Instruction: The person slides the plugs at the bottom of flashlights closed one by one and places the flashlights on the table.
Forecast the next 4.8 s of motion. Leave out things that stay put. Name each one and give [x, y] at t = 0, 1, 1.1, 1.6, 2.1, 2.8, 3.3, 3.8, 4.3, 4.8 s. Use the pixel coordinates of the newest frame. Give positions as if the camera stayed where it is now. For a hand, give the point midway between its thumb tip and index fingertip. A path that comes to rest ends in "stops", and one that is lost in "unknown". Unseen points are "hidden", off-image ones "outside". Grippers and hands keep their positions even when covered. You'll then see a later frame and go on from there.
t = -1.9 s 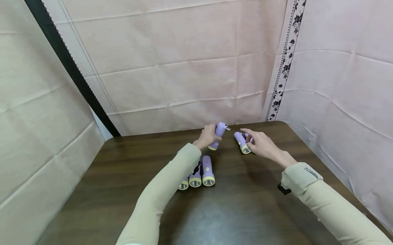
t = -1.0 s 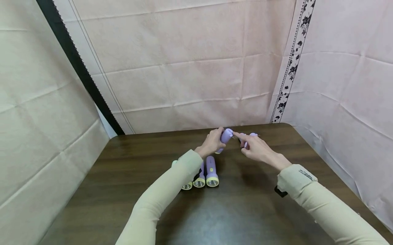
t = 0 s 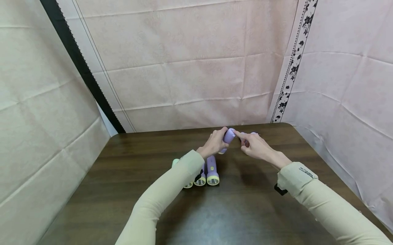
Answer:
purple flashlight with yellow rim: [227, 140] [226, 152] [226, 156] [226, 171] stops
purple flashlight with yellow rim: [246, 141] [246, 141] [246, 141] [246, 141] [246, 141] [246, 141] [252, 143] [245, 139] [237, 132] [233, 137]
left hand: [227, 139] [228, 143] [227, 146] [225, 161] [226, 163] [242, 140] [246, 139] [242, 138] [235, 132] [231, 135]
right hand: [236, 138] [235, 135] [235, 136] [237, 138] [241, 137] [255, 137] [262, 139] [261, 139] [258, 133] [249, 136]

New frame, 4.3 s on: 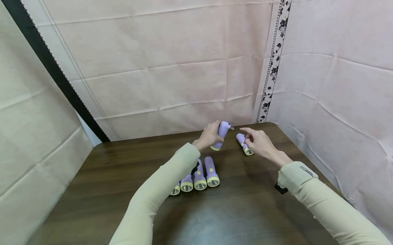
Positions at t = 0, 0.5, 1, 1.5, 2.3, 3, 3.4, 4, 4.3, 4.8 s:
purple flashlight with yellow rim: [220, 135] [216, 140] [215, 143] [216, 144] [220, 153] [223, 174] stops
left hand: [221, 134] [217, 138] [218, 141] [220, 142] [223, 144] [225, 165] [226, 168] [242, 140] stops
right hand: [242, 134] [234, 138] [229, 139] [229, 139] [232, 135] [235, 138] [240, 138] [252, 138] [257, 139] [259, 142]

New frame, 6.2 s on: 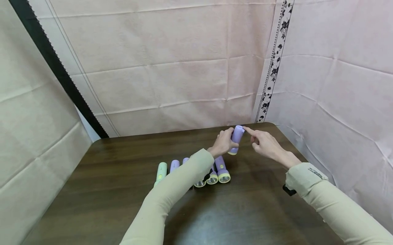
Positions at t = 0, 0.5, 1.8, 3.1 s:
purple flashlight with yellow rim: [236, 140] [236, 140] [235, 144] [236, 172]
left hand: [236, 140] [237, 139] [237, 139] [237, 164]

